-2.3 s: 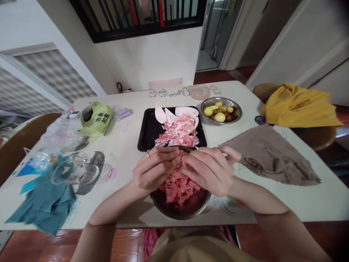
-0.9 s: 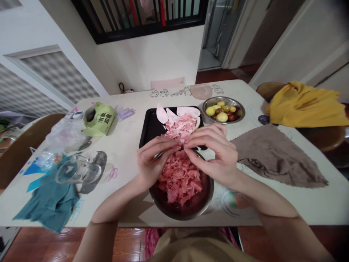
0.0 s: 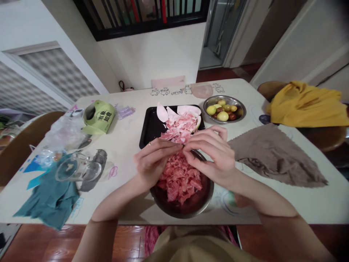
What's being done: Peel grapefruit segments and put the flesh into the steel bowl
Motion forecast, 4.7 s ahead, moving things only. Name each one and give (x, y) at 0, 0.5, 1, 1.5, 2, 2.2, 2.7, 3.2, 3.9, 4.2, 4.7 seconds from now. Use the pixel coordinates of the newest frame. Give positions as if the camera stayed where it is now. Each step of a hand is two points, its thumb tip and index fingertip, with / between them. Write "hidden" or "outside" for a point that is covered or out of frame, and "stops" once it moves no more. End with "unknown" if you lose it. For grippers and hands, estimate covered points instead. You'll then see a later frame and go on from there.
small piece of red grapefruit flesh: (182, 148) (182, 149) (183, 154) (183, 154) (176, 145) (177, 147) (180, 161) hidden hidden hidden hidden
grapefruit segment with white membrane: (168, 135) (168, 135) (168, 135) (168, 135) (168, 135) (168, 135) (168, 135) (170, 138) (167, 136) (169, 134) (175, 128)
left hand: (172, 151)/(184, 149) (174, 150)/(182, 151) (181, 155)/(180, 157) (180, 157)/(179, 157) (175, 143)/(174, 140) (181, 150)/(179, 147) (180, 167)/(183, 168) (168, 141)/(172, 138) (166, 141)/(168, 133) (160, 136)/(166, 135) (163, 128)/(170, 129)
right hand: (186, 149)/(186, 151) (185, 150)/(183, 153) (184, 160)/(184, 160) (187, 161)/(186, 162) (196, 125)/(190, 126) (194, 127)/(188, 128) (192, 126)/(186, 129) (191, 127)/(185, 130) (188, 129)/(184, 130) (187, 129)/(184, 131) (180, 133)/(177, 125)

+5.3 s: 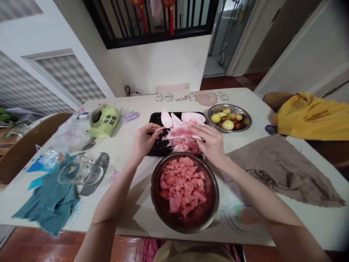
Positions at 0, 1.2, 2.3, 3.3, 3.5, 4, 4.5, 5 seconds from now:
grapefruit segment with white membrane: (181, 133) (175, 136) (181, 141) (178, 143) (178, 144) (176, 145) stops
left hand: (163, 130)/(163, 130) (174, 140)/(177, 134) (177, 147)/(184, 139) (181, 145)/(181, 133) (181, 148)/(181, 134) (182, 146)/(186, 135) (179, 146)/(179, 130) (180, 149)/(180, 134)
right hand: (195, 136)/(187, 129) (187, 139)/(183, 134) (191, 140)/(187, 139) (187, 141)/(181, 138) (186, 145)/(180, 140) (187, 145)/(182, 142) (182, 145)/(178, 136) (183, 148)/(177, 140)

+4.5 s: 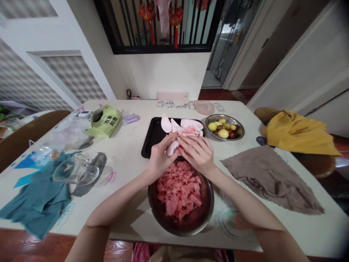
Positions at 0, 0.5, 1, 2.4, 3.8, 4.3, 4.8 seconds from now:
left hand: (179, 150)/(179, 134) (179, 152)/(180, 138) (180, 153)/(178, 134) (178, 150)/(181, 133) (181, 149)/(183, 140) stops
right hand: (181, 149)/(178, 140) (182, 152)/(177, 143) (184, 151)/(176, 142) (183, 148)/(177, 144) (189, 142)/(184, 141) (185, 149)/(180, 141) (186, 143)/(183, 140)

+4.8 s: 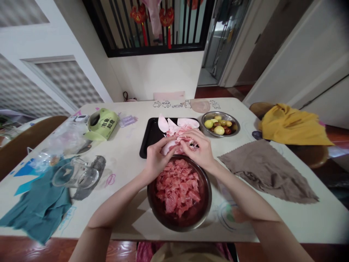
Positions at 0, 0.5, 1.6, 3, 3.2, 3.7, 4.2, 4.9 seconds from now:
grapefruit segment with white membrane: (173, 146) (182, 148) (184, 148) (173, 138) (173, 137) (172, 137) (175, 143) (179, 149)
left hand: (177, 148)/(176, 140) (174, 154)/(178, 152) (176, 153)/(179, 149) (166, 137)/(162, 134) (166, 136)/(161, 134) (168, 140)/(164, 138) (176, 147)/(174, 139) (177, 151)/(183, 144)
right hand: (181, 141)/(179, 138) (193, 144)/(183, 144) (191, 143)/(186, 142) (187, 138)/(182, 134) (185, 135)/(183, 134) (183, 139)/(179, 137) (181, 143)/(180, 142) (183, 145)/(179, 146)

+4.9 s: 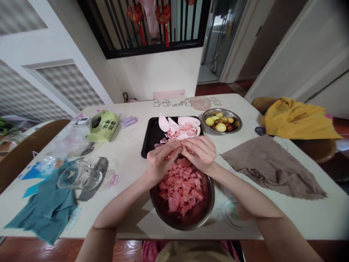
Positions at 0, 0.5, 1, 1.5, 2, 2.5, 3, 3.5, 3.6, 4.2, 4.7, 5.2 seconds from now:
grapefruit segment with white membrane: (179, 148) (182, 146) (178, 139) (177, 139) (177, 138) (174, 138) (177, 143) (179, 143) (179, 143) (174, 138) (171, 139) (174, 140)
left hand: (178, 150)/(183, 143) (176, 150)/(181, 144) (174, 147)/(176, 139) (174, 147)/(177, 141) (174, 146)/(176, 140) (173, 140)/(172, 136) (179, 148)/(179, 132) (175, 146)/(182, 137) (174, 146)/(181, 137) (174, 142)/(172, 132) (172, 138)/(169, 132) (175, 143)/(173, 131)
right hand: (184, 144)/(180, 145) (188, 142)/(186, 143) (188, 140)/(185, 134) (191, 133)/(189, 133) (191, 128)/(190, 129) (187, 132)/(184, 129) (183, 141)/(179, 140) (185, 139)/(183, 144) (184, 139)/(183, 144) (184, 132)/(183, 133) (181, 137)/(180, 139) (175, 143)/(173, 134)

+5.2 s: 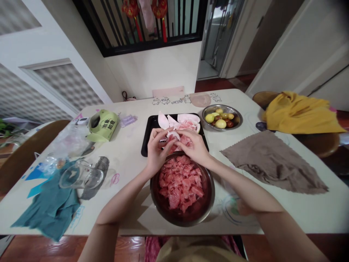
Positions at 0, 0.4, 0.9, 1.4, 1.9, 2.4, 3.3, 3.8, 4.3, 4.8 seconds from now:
left hand: (174, 141)/(172, 129) (175, 141)/(174, 135) (173, 141)/(176, 138) (174, 142)/(176, 140) (175, 141)/(176, 141) (174, 142)/(175, 141) (162, 141)/(167, 144) (164, 141)/(169, 142) (166, 143)/(169, 145) (168, 145)/(169, 147)
right hand: (175, 141)/(172, 132) (180, 135)/(180, 127) (180, 135)/(181, 128) (180, 135)/(181, 128) (180, 136)/(181, 129) (181, 136)/(180, 129) (181, 137)/(176, 131) (181, 135)/(178, 130) stops

